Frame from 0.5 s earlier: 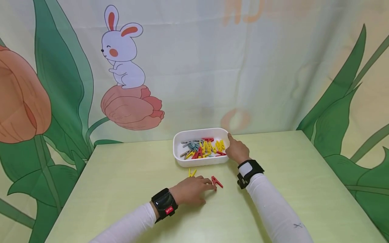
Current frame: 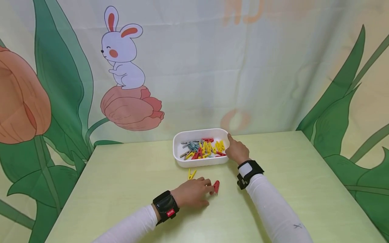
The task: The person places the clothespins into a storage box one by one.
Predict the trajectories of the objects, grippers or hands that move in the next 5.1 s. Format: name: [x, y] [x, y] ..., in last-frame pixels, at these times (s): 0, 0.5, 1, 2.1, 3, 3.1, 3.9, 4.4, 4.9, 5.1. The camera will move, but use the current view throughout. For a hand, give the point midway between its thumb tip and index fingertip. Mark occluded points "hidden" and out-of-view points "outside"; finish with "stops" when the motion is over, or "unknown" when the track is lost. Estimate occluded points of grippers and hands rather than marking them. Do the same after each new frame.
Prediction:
red clothespin: [216, 186] [215, 190] [214, 192] [211, 148] [205, 127] [205, 126] [202, 131] [203, 138] stops
left hand: [205, 191] [207, 191] [204, 189] [201, 149] [196, 130] [197, 130] [196, 130] [200, 129] [202, 133] [202, 137]

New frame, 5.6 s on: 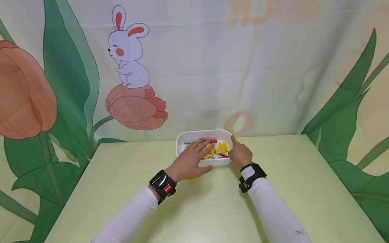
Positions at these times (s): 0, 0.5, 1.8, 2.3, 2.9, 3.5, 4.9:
yellow clothespin: [191, 180] hidden [193, 183] [193, 182] [197, 176] [197, 157] [200, 142]
left hand: [207, 152] [205, 168] [192, 178] [191, 179] [196, 173] [196, 157] [200, 141]

